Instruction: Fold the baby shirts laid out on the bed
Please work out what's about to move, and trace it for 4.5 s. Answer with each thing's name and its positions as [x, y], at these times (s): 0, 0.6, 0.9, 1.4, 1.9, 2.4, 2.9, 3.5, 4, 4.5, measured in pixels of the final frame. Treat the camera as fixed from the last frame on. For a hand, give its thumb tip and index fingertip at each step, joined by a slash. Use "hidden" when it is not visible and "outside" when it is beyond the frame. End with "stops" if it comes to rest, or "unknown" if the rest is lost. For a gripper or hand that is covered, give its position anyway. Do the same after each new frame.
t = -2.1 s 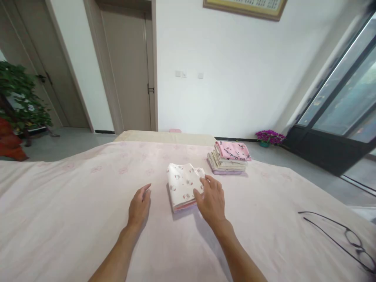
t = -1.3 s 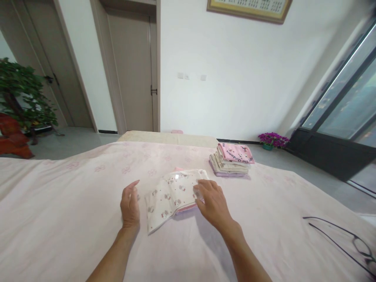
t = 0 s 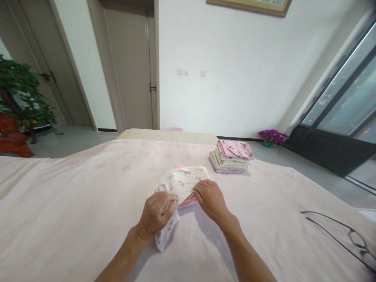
white baby shirt with small animal print: [175, 190] [173, 188] [177, 190] [168, 198] [157, 200] [154, 215] [158, 228] [86, 192] [73, 205] [73, 205]
plain salmon pink baby shirt: [188, 201] [188, 201] [188, 201] [188, 201] [188, 201] [188, 201] [188, 201] [187, 185] [170, 195] [176, 190]
left hand: [174, 203]/[177, 203] [178, 200]/[179, 203] [178, 193]/[174, 199] [175, 191]/[175, 198] [132, 171]/[133, 174] [138, 186]/[138, 176] [157, 213]/[163, 210] [95, 180]/[79, 174] [151, 178]/[146, 165] [178, 200]/[180, 190]
right hand: [195, 191]/[195, 194] [189, 192]/[184, 195] [194, 189]/[193, 188] [181, 200]/[181, 206] [202, 185]/[199, 188] [192, 186]/[194, 192] [195, 187]/[193, 186] [203, 189]/[203, 185] [190, 199]/[182, 195] [200, 189]/[199, 191]

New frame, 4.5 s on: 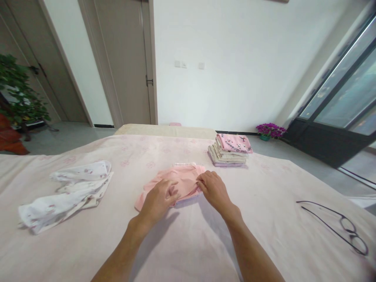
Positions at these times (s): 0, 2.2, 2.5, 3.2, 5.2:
plain salmon pink baby shirt: [175, 184] hidden hidden [96, 195] [96, 195]
cream striped baby shirt: hidden [186, 180] [186, 181] [170, 190] hidden
lavender ribbed baby shirt: hidden [188, 201] [188, 201] [188, 201] [185, 183]
right hand: [200, 182]/[198, 184] [205, 181]/[204, 177] [204, 184]/[204, 182] [202, 187]/[196, 181] [201, 188]/[196, 180]

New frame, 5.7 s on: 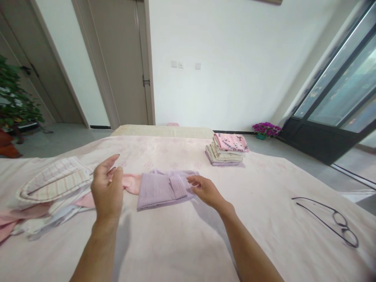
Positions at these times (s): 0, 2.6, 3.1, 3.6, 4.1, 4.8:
lavender ribbed baby shirt: [166, 189] hidden hidden [48, 180] stops
pink baby shirt with cream sleeves and brown collar: [231, 143] [231, 143] [231, 143] [231, 143] [234, 141] [211, 155]
right hand: [192, 190]/[186, 179] [197, 177]/[196, 176] [198, 185]/[195, 184] [198, 186]/[195, 184] [226, 152]/[229, 141] [216, 142]/[215, 144]

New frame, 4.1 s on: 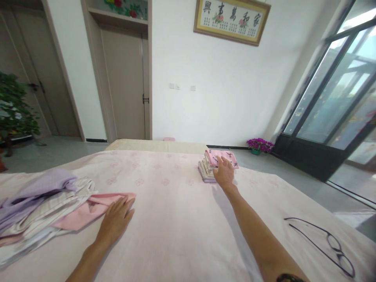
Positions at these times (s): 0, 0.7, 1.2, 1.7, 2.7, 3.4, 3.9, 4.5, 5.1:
pink baby shirt with cream sleeves and brown collar: [222, 158] [199, 172] [171, 220] [161, 223] [162, 222] [158, 225] [159, 226] [161, 238] [116, 210]
left hand: [131, 210]/[133, 200] [129, 208]/[132, 200] [128, 208]/[131, 200] [124, 204]/[128, 199] [134, 211]/[136, 207] [125, 205]/[126, 208] [128, 206]/[127, 198] [135, 216]/[136, 204] [87, 184]/[94, 182]
right hand: [216, 169]/[218, 158] [204, 159]/[203, 161] [181, 193]/[179, 192] [154, 222]/[148, 211] [209, 189]/[206, 181] [179, 196]/[176, 194] [172, 212]/[169, 211] [192, 201]/[189, 200] [196, 196]/[192, 195]

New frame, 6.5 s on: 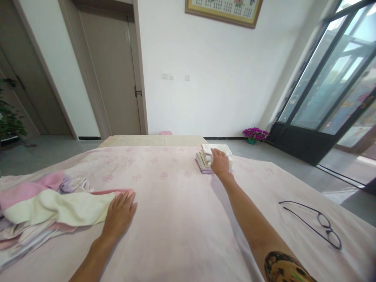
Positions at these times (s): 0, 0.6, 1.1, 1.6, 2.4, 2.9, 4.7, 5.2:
white, pale pink and mint baby shirt: [216, 151] [194, 174] [164, 216] [168, 210] [156, 237] [165, 236] [98, 189] [62, 199]
left hand: [134, 203]/[134, 194] [133, 203]/[134, 194] [132, 203]/[134, 195] [132, 202]/[134, 195] [127, 198]/[132, 195] [138, 206]/[141, 205] [58, 187]/[54, 174] unknown
right hand: [216, 161]/[212, 150] [191, 171]/[191, 170] [173, 209]/[166, 204] [184, 182]/[183, 182] [174, 197]/[179, 203] [198, 204]/[196, 201] [193, 175]/[190, 173] [192, 188]/[189, 187]

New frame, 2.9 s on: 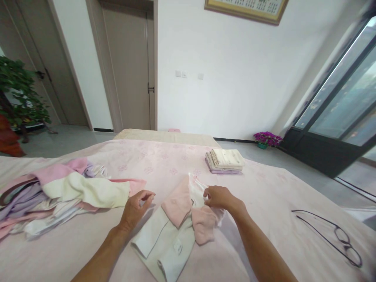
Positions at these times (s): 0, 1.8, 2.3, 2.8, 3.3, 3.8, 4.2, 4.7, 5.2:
white, pale pink and mint baby shirt: [176, 227] [118, 177] [88, 182] [56, 188] stops
cream baby shirt with purple collar: [227, 157] [227, 157] [227, 157] [230, 156] [225, 156] [188, 177] [173, 203] [186, 201] [187, 203]
left hand: [153, 197]/[155, 196] [93, 171]/[89, 159] unknown
right hand: [209, 202]/[206, 198] [209, 173]/[205, 171] [203, 186]/[199, 184] [222, 170]/[221, 161] [225, 155]/[224, 153] [205, 162]/[202, 164] [189, 201]/[184, 189] [215, 182]/[210, 174] [186, 231]/[177, 229]

